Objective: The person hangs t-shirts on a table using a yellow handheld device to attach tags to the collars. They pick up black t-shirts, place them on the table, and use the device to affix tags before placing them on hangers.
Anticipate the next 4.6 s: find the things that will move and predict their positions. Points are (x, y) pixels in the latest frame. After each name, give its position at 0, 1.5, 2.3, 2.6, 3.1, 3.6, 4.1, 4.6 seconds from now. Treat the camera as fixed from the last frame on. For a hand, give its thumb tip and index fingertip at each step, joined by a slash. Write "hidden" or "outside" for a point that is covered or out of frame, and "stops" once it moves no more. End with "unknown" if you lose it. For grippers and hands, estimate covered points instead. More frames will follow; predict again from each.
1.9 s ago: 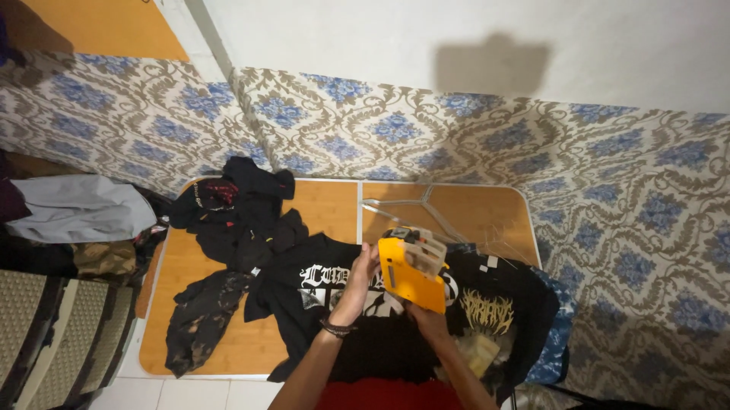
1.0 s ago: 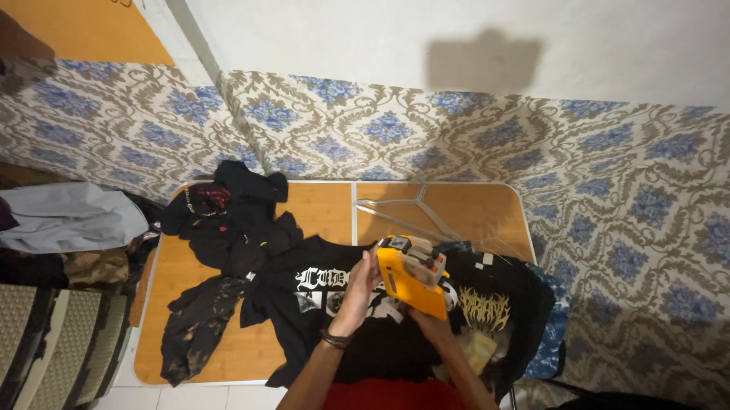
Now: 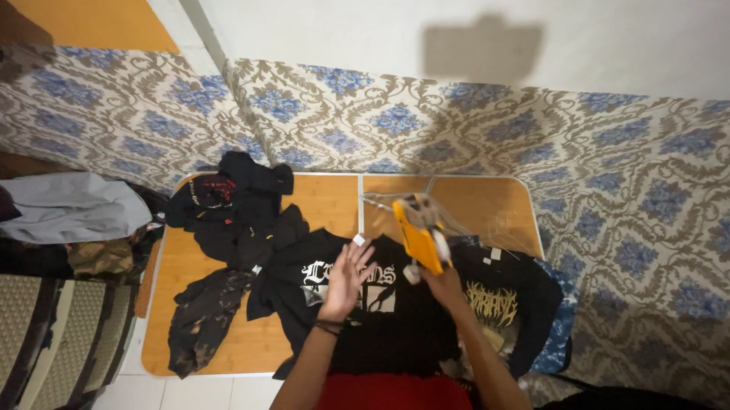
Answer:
yellow price label gun: (421, 235) (343, 202) (338, 192) stops
small white price sticker: (358, 239) hidden hidden hidden (360, 259) (368, 263) (392, 268) (380, 266)
left hand: (342, 247)/(362, 237) (330, 279)/(334, 280) (338, 279)/(341, 278) (339, 278)/(342, 276) (352, 265)/(367, 260) (366, 271)/(368, 261) (348, 254)/(351, 241) (352, 259)/(345, 251)
right hand: (422, 268)/(423, 260) (363, 221)/(366, 210) (349, 216)/(361, 200) (354, 218)/(361, 197) (367, 258)/(363, 261) (374, 261)/(372, 264) (390, 273)/(389, 273) (378, 271)/(382, 265)

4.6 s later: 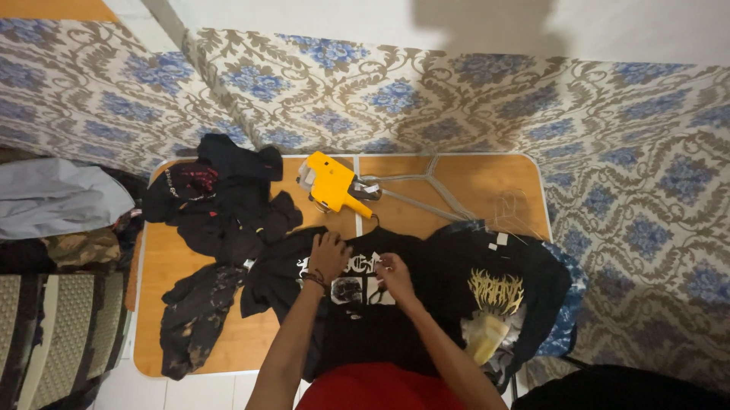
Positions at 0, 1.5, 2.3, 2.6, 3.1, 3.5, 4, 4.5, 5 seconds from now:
black t-shirt with white gothic print: (348, 297) (355, 325) stops
small white price sticker: (378, 259) (376, 247) (366, 265) (363, 268) stops
left hand: (349, 251)/(341, 243) (361, 255)/(360, 252) (367, 258)/(367, 246) (366, 260)/(368, 249) (367, 261)/(368, 251) (364, 272)/(369, 251) stops
right hand: (376, 264)/(380, 256) (364, 266)/(378, 250) (372, 265)/(371, 263) (367, 269)/(367, 266) (364, 270)/(366, 269) (366, 267)/(378, 259) (368, 266)/(371, 258) (367, 265)/(372, 256) (376, 261)/(382, 252)

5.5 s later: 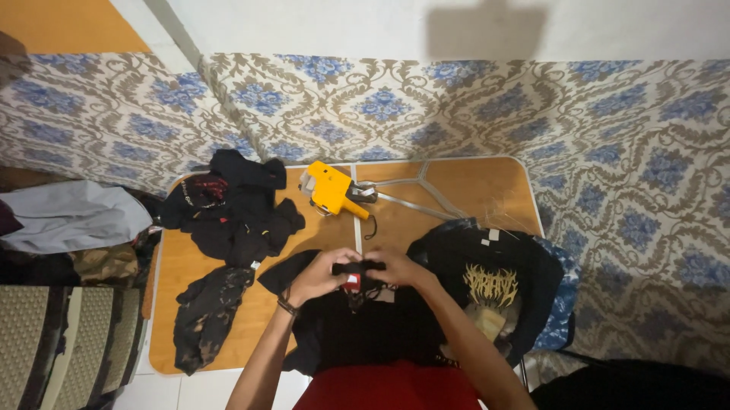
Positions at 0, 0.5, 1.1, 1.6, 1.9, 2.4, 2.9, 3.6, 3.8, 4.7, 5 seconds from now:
black t-shirt with white gothic print: (359, 319) (357, 306) (362, 299) (365, 289) (369, 288) (370, 283) (368, 284) (367, 284) (367, 285) stops
small white price sticker: (352, 278) (347, 256) (355, 251) (361, 251) (358, 250) (358, 249) (357, 252) (357, 253) (357, 253) (355, 248) (349, 239)
white wire hanger: hidden hidden hidden hidden hidden hidden (416, 184) (417, 185) (420, 184) (445, 176) (445, 196)
left hand: (348, 277)/(360, 262) (346, 257)/(338, 251) (348, 252)/(340, 243) (354, 254)/(346, 246) (352, 255)/(345, 248) (352, 254)/(346, 244) (350, 257)/(343, 247) (351, 258)/(344, 248) (351, 258)/(344, 247) (347, 250)/(340, 243) (341, 236)/(336, 232)
right hand: (367, 274)/(363, 261) (374, 244)/(379, 239) (392, 236)/(399, 232) (447, 212)/(442, 211) (448, 208)/(454, 215) (465, 206)/(462, 208) (467, 211)/(468, 217) (470, 199)/(471, 200) (469, 197)/(465, 199) (482, 218)/(480, 234) (481, 239)/(467, 240)

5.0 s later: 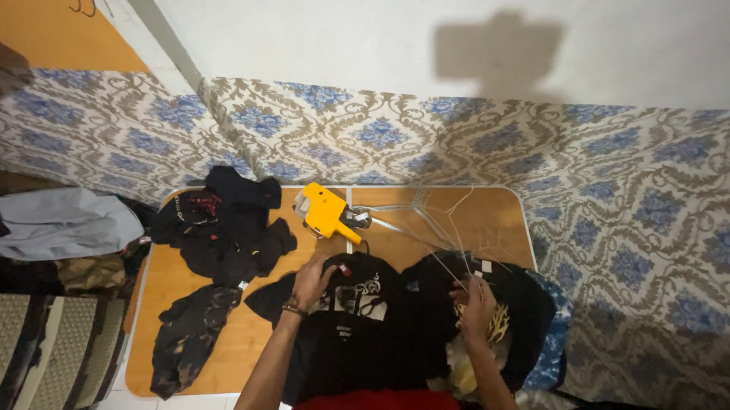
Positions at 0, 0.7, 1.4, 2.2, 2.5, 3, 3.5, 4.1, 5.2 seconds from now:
black t-shirt with white gothic print: (354, 326) (348, 329) (347, 334) (347, 334) (347, 334) (347, 334) (351, 326) (349, 342) (353, 342)
white wire hanger: (443, 231) (424, 258) (370, 273) (361, 268) (377, 288) (392, 303) (433, 279) (447, 246) (382, 255)
left hand: (335, 266)/(330, 260) (332, 265)/(326, 257) (374, 276)/(379, 278) (320, 282)/(328, 287) (343, 288)/(347, 298) (352, 294)/(351, 301) (323, 265)/(309, 261) (325, 273)/(327, 263) (304, 264)/(299, 251)
right hand: (477, 279)/(463, 278) (444, 306)/(445, 299) (352, 337)/(355, 311) (398, 294)/(397, 278) (387, 290)/(382, 287) (404, 264)/(400, 280) (467, 251)/(452, 260) (452, 225)/(444, 224) (393, 242)/(392, 245)

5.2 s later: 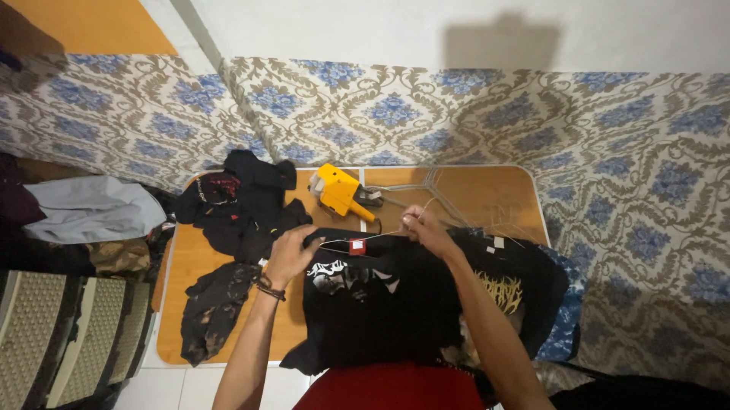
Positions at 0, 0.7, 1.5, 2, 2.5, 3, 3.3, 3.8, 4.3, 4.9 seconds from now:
black t-shirt with white gothic print: (374, 300) (374, 300) (372, 307) (371, 305) (373, 299) (375, 285) (374, 285) (356, 250) (365, 258) (356, 293)
white wire hanger: (394, 233) (394, 239) (375, 242) (370, 235) (358, 220) (364, 172) (358, 197) (367, 129) (381, 130) (374, 206)
left hand: (320, 239)/(315, 228) (325, 237)/(318, 226) (331, 244)/(328, 231) (339, 255)/(334, 248) (317, 238)/(314, 229) (280, 221)/(281, 216) (295, 244)/(270, 231) (347, 307)/(344, 296) (326, 362)/(335, 373) (314, 381)/(309, 385)
right hand: (405, 218)/(404, 221) (400, 229)/(402, 232) (375, 234)/(375, 237) (373, 224)/(369, 223) (402, 226)/(411, 228) (423, 192)/(436, 197) (403, 216)/(412, 221) (427, 160)/(435, 166) (428, 164)/(434, 176) (405, 228)/(419, 238)

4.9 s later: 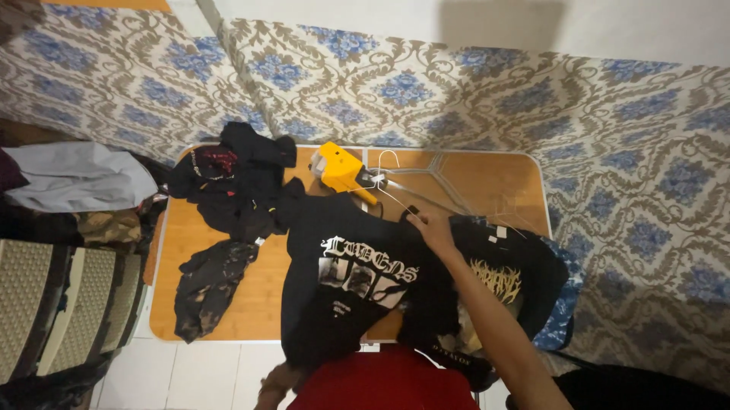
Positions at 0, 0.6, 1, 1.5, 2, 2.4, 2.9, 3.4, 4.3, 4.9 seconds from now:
yellow price label gun: (340, 170) (340, 170) (340, 170) (340, 170) (340, 170) (340, 170) (341, 162) (337, 162) (409, 208) (390, 254)
white wire hanger: (378, 191) (365, 227) (365, 239) (363, 227) (350, 218) (350, 218) hidden hidden (335, 212) (341, 217)
left hand: (308, 362)/(303, 365) (354, 234)/(343, 219) (352, 251)/(347, 247) (353, 228)/(350, 230) (364, 244)/(355, 229) (356, 254)/(356, 233) (353, 259)/(349, 238) (351, 251)/(349, 237) (350, 235)/(342, 230) (349, 237)/(345, 233)
right hand: (408, 216)/(421, 226) (393, 239)/(395, 239) (393, 248)/(397, 248) (384, 240)/(391, 236) (380, 233)/(380, 231) (386, 233)/(379, 220) (369, 202)/(373, 182) (362, 197)/(366, 174) (416, 249)/(417, 237) (395, 291)/(393, 288)

